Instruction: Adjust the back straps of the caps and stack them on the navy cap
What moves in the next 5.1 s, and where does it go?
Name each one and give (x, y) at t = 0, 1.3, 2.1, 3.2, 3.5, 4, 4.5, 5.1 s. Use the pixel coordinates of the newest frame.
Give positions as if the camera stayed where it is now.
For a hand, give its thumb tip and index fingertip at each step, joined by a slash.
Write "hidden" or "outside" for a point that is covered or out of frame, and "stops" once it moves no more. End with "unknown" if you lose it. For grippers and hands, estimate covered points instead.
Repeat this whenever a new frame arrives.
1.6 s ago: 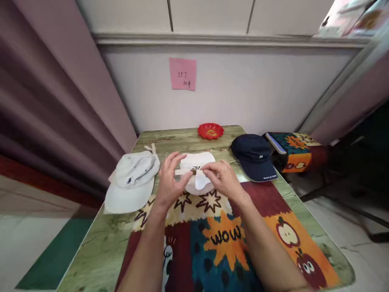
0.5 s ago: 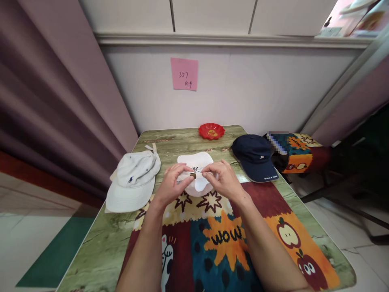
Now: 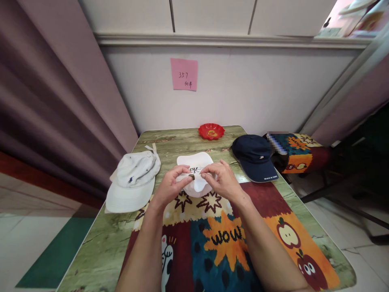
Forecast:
white cap with CK logo: (195, 174) (197, 183) (198, 195) (203, 183) (200, 181) (185, 169) (243, 127) (255, 146)
left hand: (192, 177)/(191, 176) (171, 174)/(173, 168) unknown
right hand: (202, 175)/(201, 178) (221, 170)/(218, 169) (228, 158)/(207, 164) (223, 156)/(204, 156) (224, 157)/(201, 158) (212, 187)/(208, 182) (262, 148)/(260, 144) (271, 164)/(271, 162)

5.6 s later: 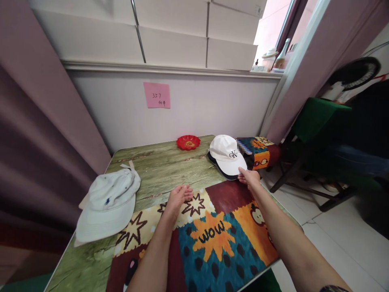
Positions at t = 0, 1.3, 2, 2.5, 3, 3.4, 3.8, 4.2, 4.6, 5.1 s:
white cap with polo player logo: (110, 202) (110, 202) (112, 193) (168, 181) (187, 182) (182, 188) (178, 186) (178, 173) (178, 171) (175, 183)
left hand: (188, 186)/(189, 187) (105, 195)/(99, 194) (104, 185)/(104, 186) (147, 172)/(146, 175) (158, 170)/(171, 172) (140, 177)/(155, 170) (146, 172)/(160, 169) (153, 171)/(153, 166) (156, 174)/(157, 170) (160, 183)/(164, 177)
right hand: (237, 169)/(241, 171) (187, 158)/(190, 161) (181, 161)/(183, 165) (181, 161)/(175, 161) (201, 151)/(183, 153) (196, 154)/(181, 158) (195, 155)/(187, 158) (191, 159)/(191, 154) (189, 163)/(188, 155) (190, 177)/(181, 177)

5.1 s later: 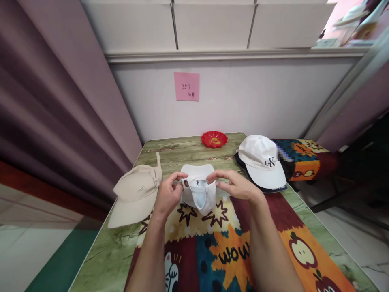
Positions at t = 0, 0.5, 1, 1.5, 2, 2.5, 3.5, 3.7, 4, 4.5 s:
white cap with polo player logo: (199, 187) (201, 190) (203, 182) (205, 182) (202, 182) (198, 183) stops
left hand: (183, 184)/(188, 178) (187, 179)/(190, 176) (194, 181)/(192, 175) (194, 179)/(193, 169) (188, 176)/(189, 169) (189, 180)/(187, 171) (191, 180)/(188, 173) (191, 180)/(188, 173) (191, 180)/(185, 178) (189, 177)/(184, 175)
right hand: (217, 184)/(207, 182) (207, 185)/(203, 180) (216, 163)/(213, 158) (214, 164)/(212, 168) (205, 170)/(204, 171) (199, 173)/(198, 176) (200, 176)/(201, 184) (200, 176)/(199, 182) (198, 177)/(196, 180) (198, 177)/(199, 183)

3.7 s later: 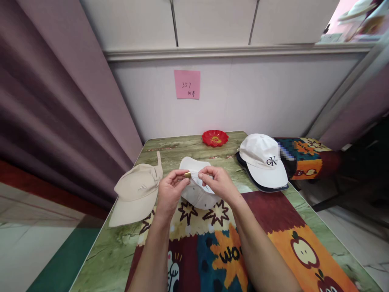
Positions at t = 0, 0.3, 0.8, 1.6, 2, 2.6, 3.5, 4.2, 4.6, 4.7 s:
right hand: (200, 175)/(200, 181) (198, 176)/(196, 179) (199, 176)/(200, 182) (197, 180)/(197, 183) (197, 181)/(195, 183) (200, 180)/(200, 183) (202, 175)/(201, 180) (199, 181)/(200, 184) (198, 180)/(198, 183) (198, 183)/(198, 183)

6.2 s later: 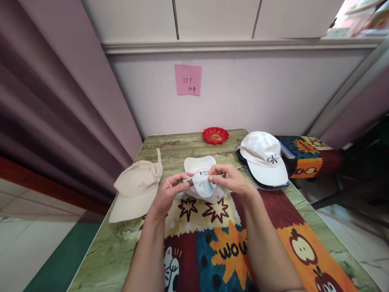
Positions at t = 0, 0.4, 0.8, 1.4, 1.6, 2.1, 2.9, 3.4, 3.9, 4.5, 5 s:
white cap with polo player logo: (201, 178) (201, 179) (201, 181) (200, 184) (201, 187) (197, 186) (196, 185) (201, 186) (193, 188) (202, 195) (205, 196)
left hand: (190, 184)/(190, 183) (190, 184)/(189, 184) (184, 178)/(189, 181) (184, 187)/(189, 179) (182, 182)/(185, 176) (164, 168)/(173, 156) (146, 175)/(178, 156) (160, 175)/(193, 162) (156, 175)/(182, 157) (158, 175)/(182, 161) unknown
right hand: (208, 179)/(210, 181) (204, 181)/(207, 184) (210, 173)/(207, 176) (220, 180)/(211, 176) (216, 173)/(211, 172) (216, 156)/(210, 154) (230, 154)/(204, 150) (223, 156)/(207, 152) (222, 156)/(200, 152) (228, 154)/(209, 151) (227, 169)/(219, 168)

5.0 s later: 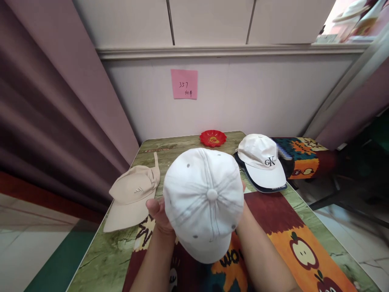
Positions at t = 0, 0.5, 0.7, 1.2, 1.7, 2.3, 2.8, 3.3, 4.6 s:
white cap with polo player logo: (204, 201) (196, 204) (199, 205) (211, 181) (199, 176) (257, 123) (267, 144) (265, 152) (264, 157)
right hand: (225, 173)/(217, 173) (234, 165)/(210, 165) (234, 161)/(209, 157) (237, 158)/(222, 152) (233, 185)/(217, 179) (288, 134)/(282, 128) (293, 159)/(285, 154) (290, 169)/(283, 165) (275, 174)/(274, 176)

